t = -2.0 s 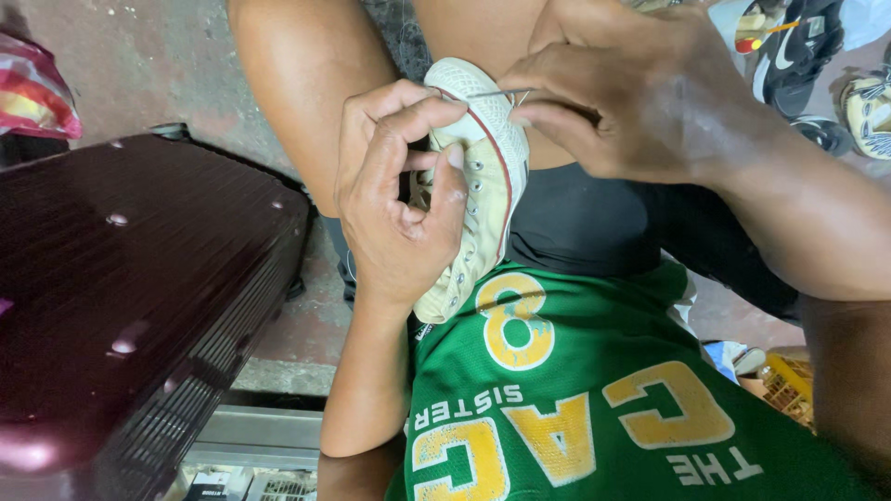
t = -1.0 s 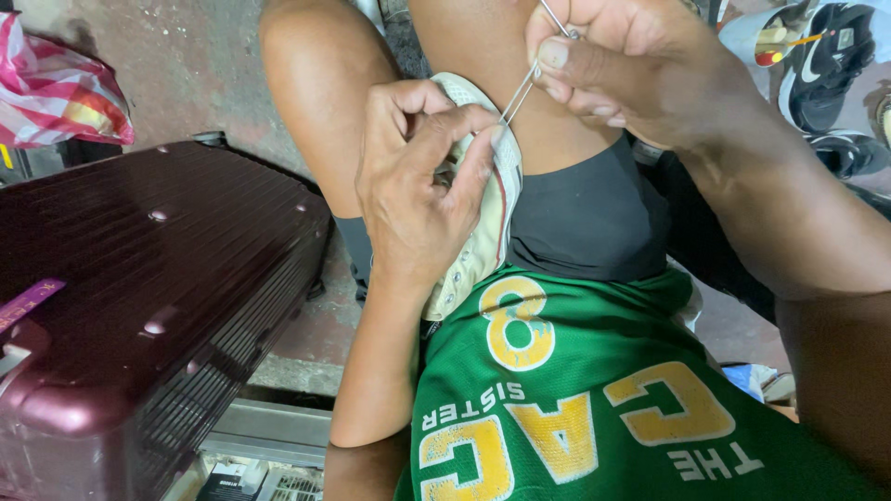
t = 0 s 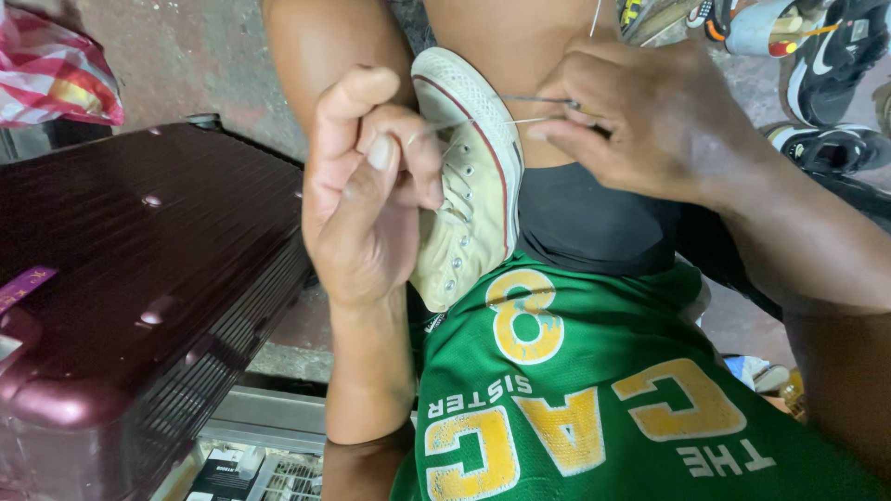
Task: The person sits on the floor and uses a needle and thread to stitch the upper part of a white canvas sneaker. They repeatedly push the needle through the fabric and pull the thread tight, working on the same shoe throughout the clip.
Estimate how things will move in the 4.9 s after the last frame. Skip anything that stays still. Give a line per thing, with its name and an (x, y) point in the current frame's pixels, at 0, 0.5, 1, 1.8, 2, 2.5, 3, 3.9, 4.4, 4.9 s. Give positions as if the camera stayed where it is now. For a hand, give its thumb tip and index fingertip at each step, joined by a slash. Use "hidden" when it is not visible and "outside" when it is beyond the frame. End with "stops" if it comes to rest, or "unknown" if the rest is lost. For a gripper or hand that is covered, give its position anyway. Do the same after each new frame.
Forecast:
white canvas sneaker: (469, 181) (464, 165) (454, 164) (416, 188) (401, 204) (440, 190) (422, 203) (419, 194) (421, 201) (426, 193)
wooden-handled stitching awl: (574, 104) (542, 105) (552, 93) (574, 67) (480, 105) (555, 75) (509, 94) (484, 105) (485, 117) hidden
white stitching thread: (518, 121) (503, 129) (473, 69) (483, 86) (464, 108) (381, 262) (421, 268) (376, 273) (407, 291) (507, 126)
left hand: (389, 141)/(389, 86) (532, 174)/(430, 37) (534, 179)/(377, 41) (303, 230)/(273, 194) (346, 267)/(324, 234) (365, 289)/(349, 315) (353, 330)/(349, 349) (379, 292)/(360, 275) (392, 281)/(380, 318) (389, 281)/(382, 313)
right hand: (529, 134)/(544, 92) (506, 145)/(526, 117) unknown

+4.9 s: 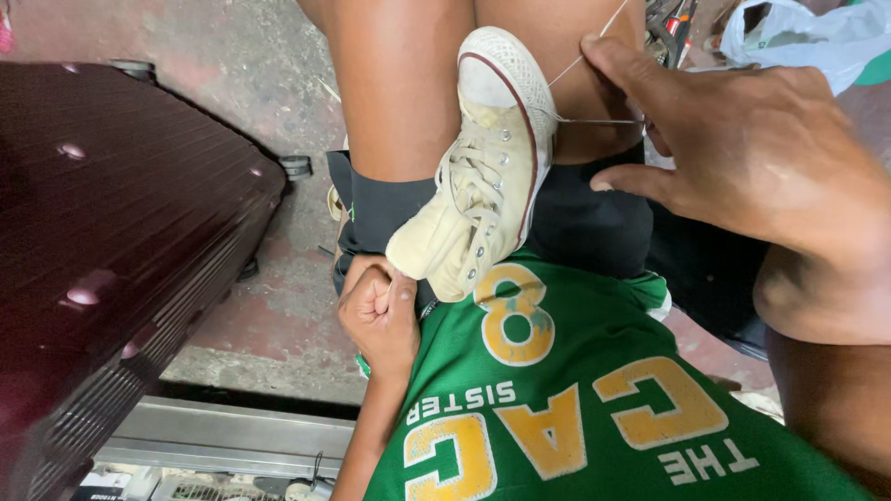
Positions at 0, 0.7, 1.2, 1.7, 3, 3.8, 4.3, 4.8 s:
wooden-handled stitching awl: hidden hidden (621, 27) (554, 13) (562, 24) hidden hidden (548, 119)
white stitching thread: (585, 111) (568, 99) (552, 84) outside outside (591, 94) (590, 85) (593, 85)
left hand: (403, 267)/(391, 301) (397, 274)/(393, 263) (425, 273)/(420, 267) (413, 291)/(396, 324) (420, 270)/(407, 285) (287, 219)/(242, 205) (486, 104)/(488, 2) (501, 125)/(491, 36)
right hand: (596, 182)/(593, 26) (562, 141)/(579, 77) (573, 58)/(586, 91) (522, 13)/(528, 61) (509, 23)/(530, 65) (779, 23)/(767, 42) (729, 64)/(718, 40) (594, 138)/(556, 109)

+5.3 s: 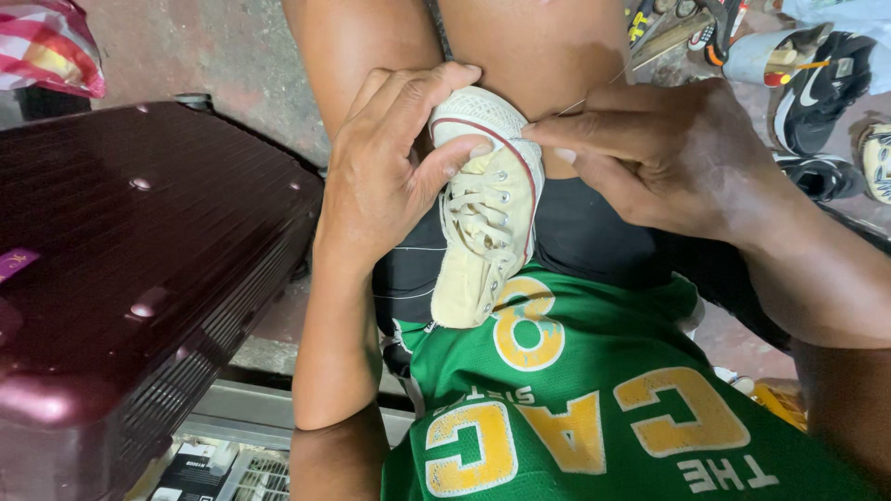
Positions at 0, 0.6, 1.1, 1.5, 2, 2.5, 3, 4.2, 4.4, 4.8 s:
white canvas sneaker: (484, 206) (491, 206) (469, 200) (469, 200) (487, 187) (465, 150) (468, 176) (465, 183) (454, 194) (460, 184)
wooden-handled stitching awl: (529, 139) (522, 136) (499, 122) (483, 269) (431, 293) (443, 258) hidden (483, 114) (497, 126) (519, 113)
left hand: (487, 147)/(460, 76) (487, 153)/(462, 65) (398, 287)/(417, 229) (391, 263)/(395, 245) (337, 296)/(351, 288) (423, 242)/(468, 190) (376, 177)/(445, 130) (417, 210)/(464, 157) (424, 221)/(461, 200) (463, 200)/(472, 166)
right hand: (583, 149)/(539, 129) (591, 178)/(545, 125) (572, 151)/(541, 116) (482, 338)/(467, 235) (470, 293)/(471, 281) (441, 242)/(449, 230) (616, 108)/(594, 79) (547, 134)/(502, 106) (542, 151)/(523, 127) (561, 136)/(532, 109)

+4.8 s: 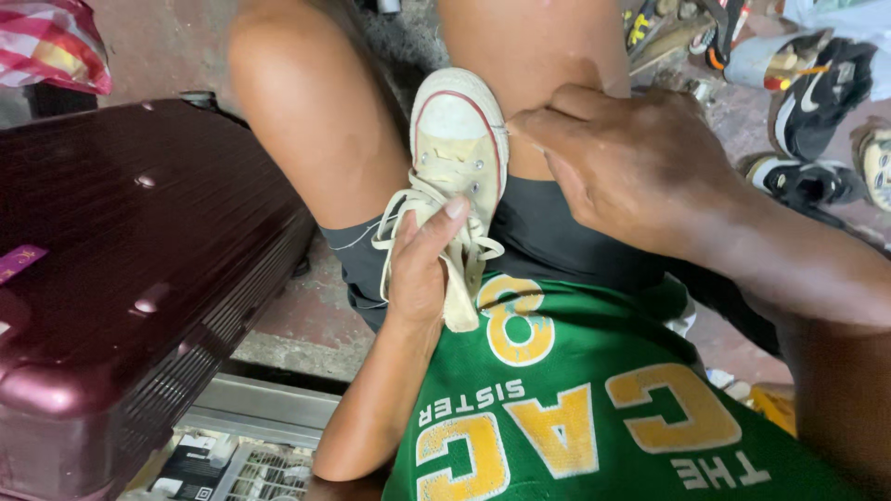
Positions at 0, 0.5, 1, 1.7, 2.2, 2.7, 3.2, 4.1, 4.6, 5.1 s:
white canvas sneaker: (457, 188) (462, 197) (463, 196) (466, 193) (444, 186) (463, 190) (482, 187) (480, 176) (490, 161) (486, 164)
wooden-handled stitching awl: (508, 127) (491, 127) (479, 127) (462, 125) (477, 168) (477, 168) (477, 168) (477, 168) (477, 168) hidden
white stitching thread: (355, 239) (355, 239) (355, 239) (355, 239) (355, 239) (355, 239) (381, 215) hidden hidden (413, 272)
left hand: (458, 205)/(468, 171) (484, 230)/(498, 196) (477, 226)/(492, 206) (470, 226)/(485, 218) (352, 298)/(426, 234) (368, 266)/(356, 230) (323, 255)/(316, 226) (422, 270)/(412, 243) (434, 233)/(417, 209) (402, 232)/(389, 226)
right hand: (551, 146)/(523, 121) (554, 152)/(542, 131) (550, 150)/(542, 139) (503, 127)/(517, 120) (438, 396)/(386, 278) (464, 171)/(457, 171) (482, 139)/(499, 142) (480, 165)/(483, 162) (512, 138)/(507, 135) (551, 122)/(539, 114)

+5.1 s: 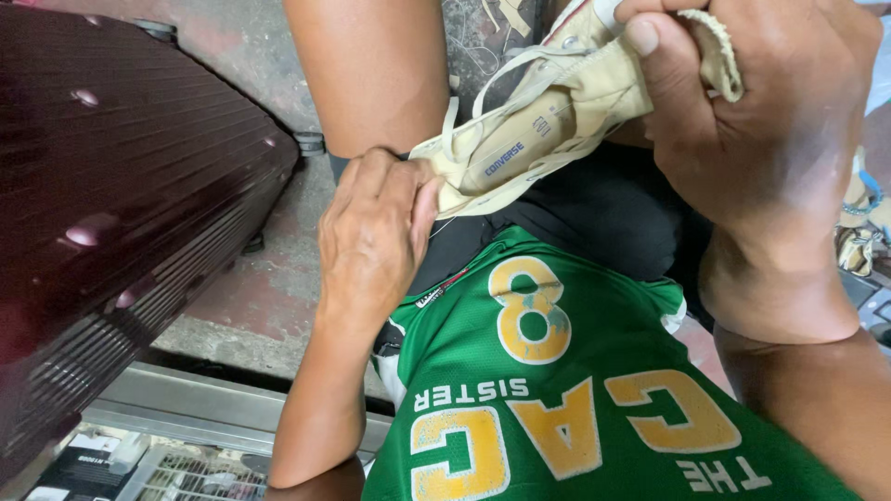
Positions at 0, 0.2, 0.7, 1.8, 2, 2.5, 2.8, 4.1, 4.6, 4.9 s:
white canvas sneaker: (540, 118) (533, 121) (531, 118) (509, 110) (523, 114) (529, 118) (524, 120) (515, 118) (542, 100) (581, 62)
wooden-handled stitching awl: hidden hidden hidden hidden (721, 63) (698, 48) (691, 42) hidden hidden hidden
white stitching thread: (439, 230) (432, 232) (365, 185) (390, 220) (387, 230) (378, 220) (369, 216) (380, 223) (687, 27) (655, 37)
left hand: (437, 180)/(425, 169) (428, 207)/(401, 176) (336, 192)/(311, 171) (535, 142)/(544, 133) (525, 143)/(534, 130) (529, 135)/(543, 117) (523, 131)/(538, 110) (506, 127)/(517, 93) (465, 189)/(489, 133) (433, 103)/(418, 49)
right hand: (682, 44)/(665, 36) (686, 45)/(664, 37) (663, 28)/(647, 20) (599, 220)/(623, 70) (717, 129)/(751, 40) (751, 57)/(714, 32) (744, 62)/(718, 41) (668, 44)/(764, 18) (728, 44)/(805, 21) (708, 70)/(792, 39)

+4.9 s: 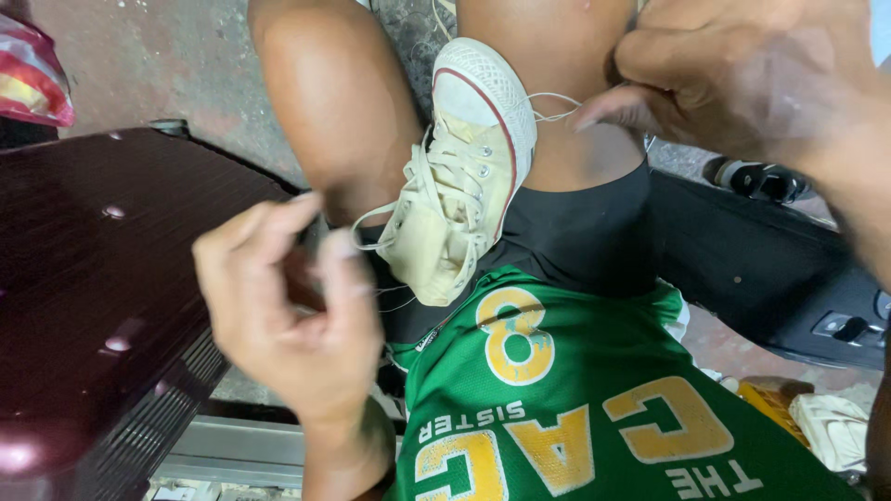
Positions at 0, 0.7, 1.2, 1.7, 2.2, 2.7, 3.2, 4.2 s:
white canvas sneaker: (462, 174) (483, 178) (479, 178) (486, 177) (479, 178) (451, 191) (466, 175) (469, 190)
wooden-handled stitching awl: hidden hidden (578, 145) (591, 144) (603, 143) (526, 103) (557, 87) (573, 94)
white stitching thread: (554, 106) (540, 129) (516, 158) (595, 92) (560, 103) (507, 100) (535, 83) (416, 316)
left hand: (347, 232)/(321, 202) (480, 131)/(466, 75) (528, 148)/(525, 45) (547, 181)/(467, 56) (542, 169)/(455, 26) (344, 269)/(338, 231) (402, 271)/(407, 248) (398, 304)/(389, 317)
right hand: (608, 126)/(676, 88) (537, 163)/(558, 116) (532, 153)/(546, 132) unknown

